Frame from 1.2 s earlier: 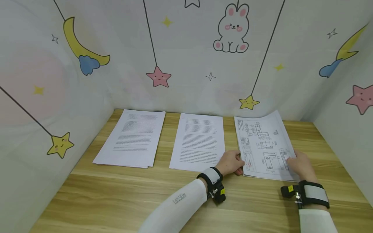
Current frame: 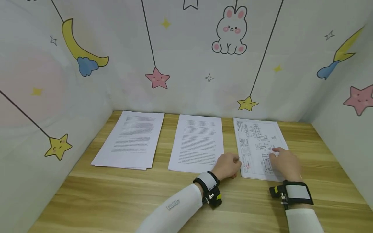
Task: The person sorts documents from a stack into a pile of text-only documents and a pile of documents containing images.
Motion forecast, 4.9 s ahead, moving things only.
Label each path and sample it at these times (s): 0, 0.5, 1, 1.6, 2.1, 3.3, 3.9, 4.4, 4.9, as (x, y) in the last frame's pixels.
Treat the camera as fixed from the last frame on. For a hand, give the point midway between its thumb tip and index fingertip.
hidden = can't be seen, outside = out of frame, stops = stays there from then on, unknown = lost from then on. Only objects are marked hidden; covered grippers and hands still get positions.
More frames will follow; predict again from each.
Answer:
left hand: (237, 162) (224, 152) (204, 143) (177, 137) (155, 136) (120, 142) (120, 146) stops
right hand: (268, 152) (249, 146) (236, 143) (218, 138) (201, 136) (162, 145) (149, 150) (156, 146) (152, 147)

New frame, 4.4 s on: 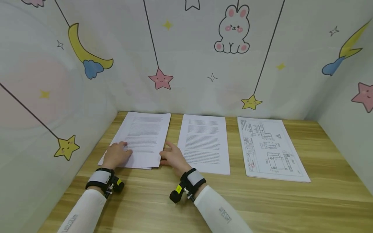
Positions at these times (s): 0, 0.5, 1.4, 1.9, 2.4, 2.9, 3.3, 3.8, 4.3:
text-only sheet: (141, 139) (143, 139) (147, 133) (153, 128) (169, 126) (179, 129) (186, 130) (197, 129) (202, 133)
left hand: (127, 147) (128, 147) (125, 141) (133, 136) (149, 134) (159, 136) (165, 136) (175, 136) (180, 137)
right hand: (160, 146) (157, 147) (161, 147) (170, 142) (187, 141) (195, 143) (204, 141) (216, 138) (220, 142)

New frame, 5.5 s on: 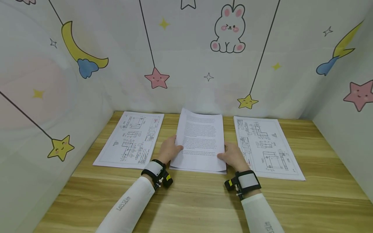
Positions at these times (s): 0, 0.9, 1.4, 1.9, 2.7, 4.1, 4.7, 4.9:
black-and-white technical drawing sheet: (132, 138) (132, 138) (132, 138) (132, 138) (132, 138) (136, 139) (140, 141) (141, 140)
left hand: (178, 141) (173, 144) (156, 135) (138, 130) (120, 136) (122, 146) stops
right hand: (215, 149) (217, 151) (211, 145) (196, 141) (171, 144) (152, 146) (158, 144) (157, 145)

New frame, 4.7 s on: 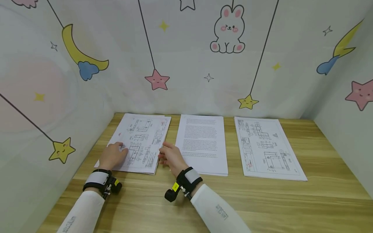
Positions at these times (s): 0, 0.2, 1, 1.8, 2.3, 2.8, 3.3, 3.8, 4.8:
black-and-white technical drawing sheet: (140, 142) (141, 141) (142, 142) (143, 142) (146, 141) (149, 137) (161, 130) (178, 125) (212, 123)
left hand: (122, 146) (122, 146) (121, 144) (121, 144) (124, 144) (127, 143) (136, 136) (156, 137) (188, 138)
right hand: (159, 145) (158, 146) (160, 143) (156, 146) (153, 148) (160, 145) (173, 141) (191, 137) (228, 132)

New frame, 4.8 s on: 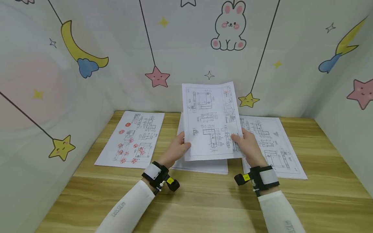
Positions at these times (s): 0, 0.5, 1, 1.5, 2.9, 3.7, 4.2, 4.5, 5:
black-and-white technical drawing sheet: (212, 121) (231, 122) (245, 128) (259, 133) (264, 143) stops
left hand: (188, 136) (207, 136) (220, 141) (231, 147) (237, 159) (237, 160) (237, 156) (229, 146) (212, 143)
right hand: (229, 131) (248, 132) (263, 137) (277, 142) (285, 151) (283, 154) (277, 151) (269, 146) (247, 139)

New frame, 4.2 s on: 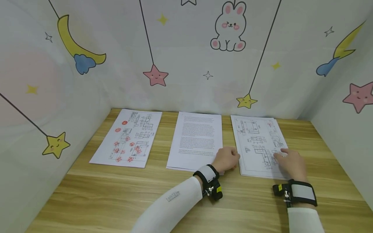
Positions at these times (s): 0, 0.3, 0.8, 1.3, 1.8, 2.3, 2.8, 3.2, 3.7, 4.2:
left hand: (234, 157) (226, 147) (209, 144) (191, 138) (166, 134) (147, 136) (128, 138) (120, 139) (115, 143) (116, 144)
right hand: (273, 152) (265, 147) (244, 140) (228, 138) (212, 139) (195, 139) (175, 141) (160, 144) (152, 148) (146, 148)

